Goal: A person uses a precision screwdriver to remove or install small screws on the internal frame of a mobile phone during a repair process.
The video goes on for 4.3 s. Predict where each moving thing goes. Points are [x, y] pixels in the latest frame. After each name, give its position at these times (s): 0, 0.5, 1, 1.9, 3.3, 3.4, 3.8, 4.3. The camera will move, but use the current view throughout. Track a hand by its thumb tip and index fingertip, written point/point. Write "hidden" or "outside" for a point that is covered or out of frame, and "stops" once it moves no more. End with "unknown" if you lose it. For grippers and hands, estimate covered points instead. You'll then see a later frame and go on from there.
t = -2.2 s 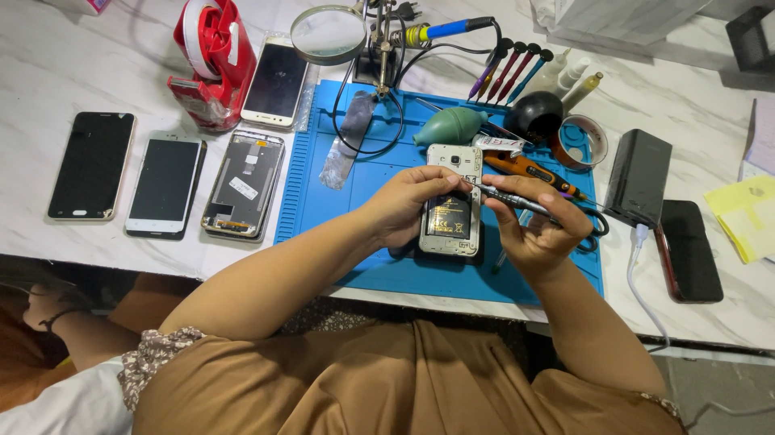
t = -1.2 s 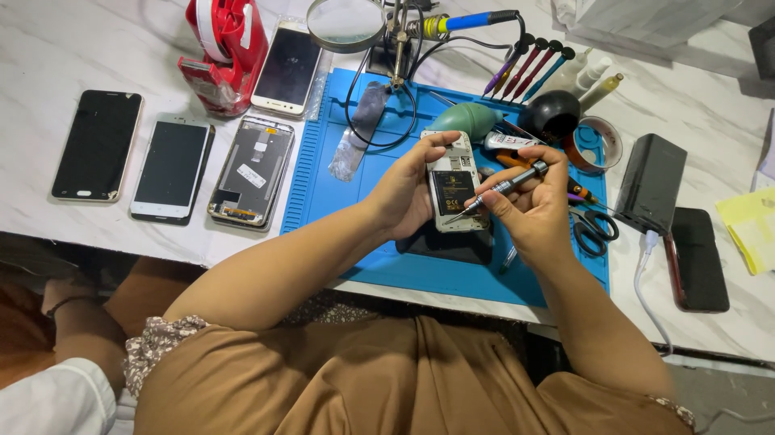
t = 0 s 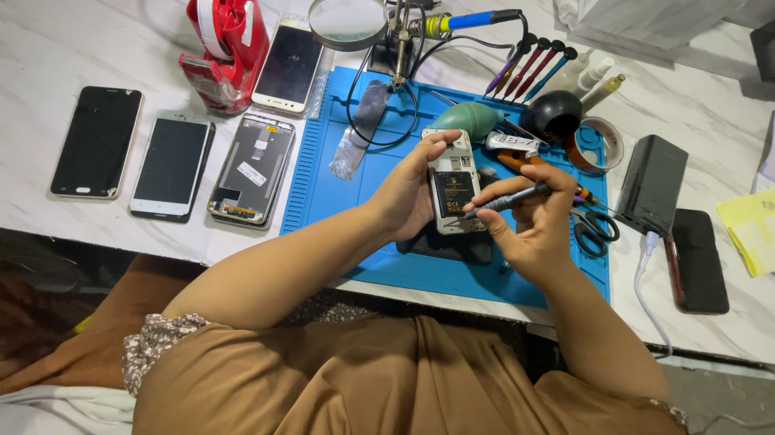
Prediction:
white phone with exposed battery: [455, 182] [454, 183] [448, 174] [445, 167] [446, 167] [444, 166] [447, 173] [442, 167]
gray metal precision screwdriver: [505, 201] [493, 220] [481, 235] [477, 233] [480, 221] [479, 224] [479, 224] [474, 230]
left hand: [440, 144]/[458, 133] [443, 153]/[455, 126] [434, 147]/[438, 116] [431, 139]/[440, 107] [431, 139]/[438, 107] [432, 138]/[440, 107] [437, 145]/[447, 114] [435, 140]/[441, 109]
right hand: [478, 213]/[526, 166] [467, 240]/[502, 197] [465, 243]/[498, 240] [460, 239]/[484, 243] [459, 227]/[491, 219] [462, 236]/[496, 228] [455, 244]/[495, 221] [456, 235]/[483, 234]

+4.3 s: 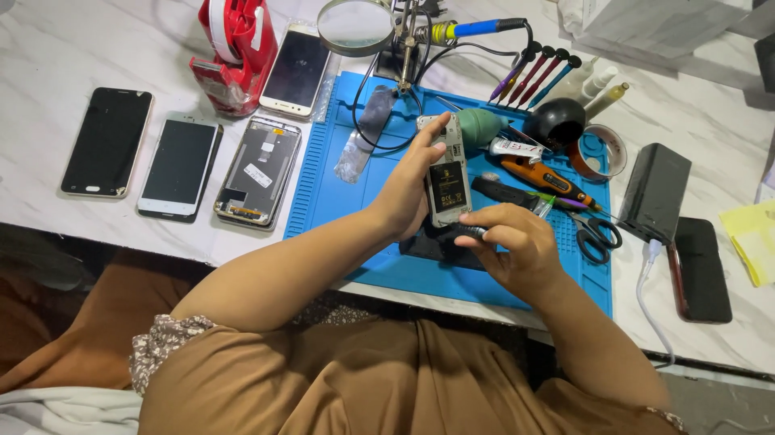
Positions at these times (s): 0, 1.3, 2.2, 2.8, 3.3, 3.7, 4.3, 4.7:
white phone with exposed battery: [444, 170] [432, 147] [434, 147] [443, 160] stops
gray metal precision screwdriver: [476, 232] [469, 230] [480, 221] [531, 187] [517, 192] [513, 191] [515, 191] [500, 204]
left hand: [438, 143]/[444, 113] [427, 129]/[429, 93] [430, 128]/[433, 94] [439, 140]/[443, 104] [442, 144]/[446, 108] [440, 144]/[443, 110] [439, 142]/[443, 106] [438, 144]/[437, 109]
right hand: [458, 237]/[485, 236] [453, 240]/[471, 210] [464, 230]/[487, 201] [509, 189]/[563, 160] [491, 199]/[542, 166] [492, 197]/[538, 165] [491, 199]/[539, 166] [478, 213]/[519, 183]

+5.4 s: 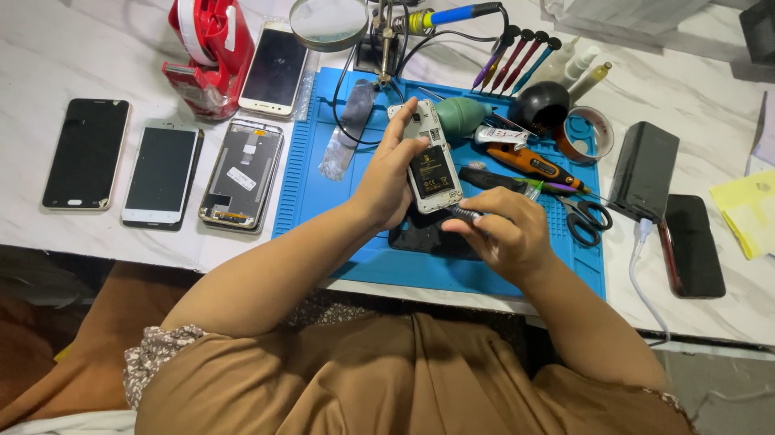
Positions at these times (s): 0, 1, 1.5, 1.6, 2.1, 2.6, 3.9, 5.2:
white phone with exposed battery: [426, 157] [425, 158] [430, 145] [432, 150] [430, 152] [417, 136] [403, 119] [393, 115]
gray metal precision screwdriver: [467, 215] [466, 209] [468, 225] [466, 238] [476, 222] outside [523, 378] [469, 192]
left hand: [418, 138]/[409, 99] [417, 142]/[413, 97] [420, 167]/[404, 74] [425, 167]/[399, 75] [424, 164]/[387, 77] [415, 149]/[369, 67] [400, 135]/[346, 48] [378, 101]/[346, 56]
right hand: [450, 222]/[477, 219] [444, 227]/[479, 205] [450, 222]/[468, 236] [439, 230]/[460, 247] [451, 228]/[501, 229] outside [479, 391]/[486, 389] [463, 203]/[473, 173]

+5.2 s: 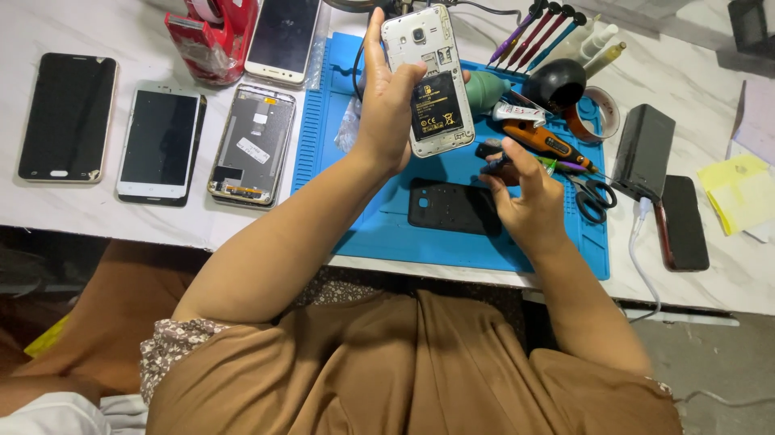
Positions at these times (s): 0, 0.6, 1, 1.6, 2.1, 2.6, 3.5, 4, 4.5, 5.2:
white phone with exposed battery: [429, 81] [430, 85] [435, 89] [469, 132] [468, 130] [472, 132] [489, 167] stops
gray metal precision screwdriver: [498, 166] [480, 177] [510, 166] [569, 172] [568, 170] [568, 170] [574, 162] [576, 167] [578, 166] [584, 167]
left hand: [420, 64]/[378, 14] [421, 67]/[381, 16] [429, 71]/[387, 19] [467, 127]/[427, 61] [463, 127]/[427, 63] [468, 142]/[422, 67] [501, 169]/[513, 169] [504, 172]/[508, 170] [499, 163]/[502, 161] [504, 167]/[507, 161]
right hand: [486, 177]/[507, 146] [461, 194]/[491, 161] [491, 179]/[541, 144] [555, 176]/[631, 144] [548, 176]/[621, 144] [548, 174]/[630, 141] [559, 164]/[638, 135] [560, 169]/[642, 143] stops

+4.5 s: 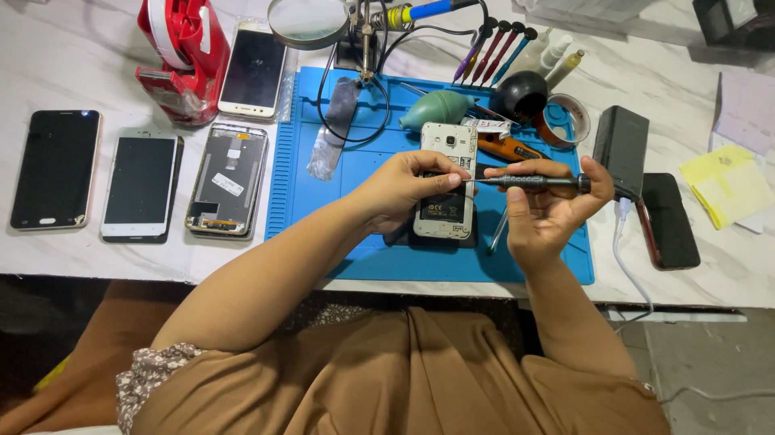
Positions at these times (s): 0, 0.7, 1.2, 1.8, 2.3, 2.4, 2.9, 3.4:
white phone with exposed battery: [447, 181] [450, 184] [436, 163] [429, 161] stops
gray metal precision screwdriver: [529, 180] [534, 181] [519, 186] [511, 191] [504, 193] [498, 196] [481, 207] [485, 200]
left hand: [460, 181]/[464, 178] [465, 184]/[469, 178] [428, 188]/[460, 133] [422, 176]/[443, 124] [421, 180]/[443, 126] [419, 181]/[446, 128] [419, 183]/[443, 130] [422, 179]/[438, 127]
right hand: [515, 184]/[587, 157] [514, 184]/[588, 158] [503, 188]/[582, 151] [488, 199]/[560, 154] [483, 203]/[546, 158] [478, 206]/[532, 162] [466, 215]/[500, 181] [468, 215]/[505, 179]

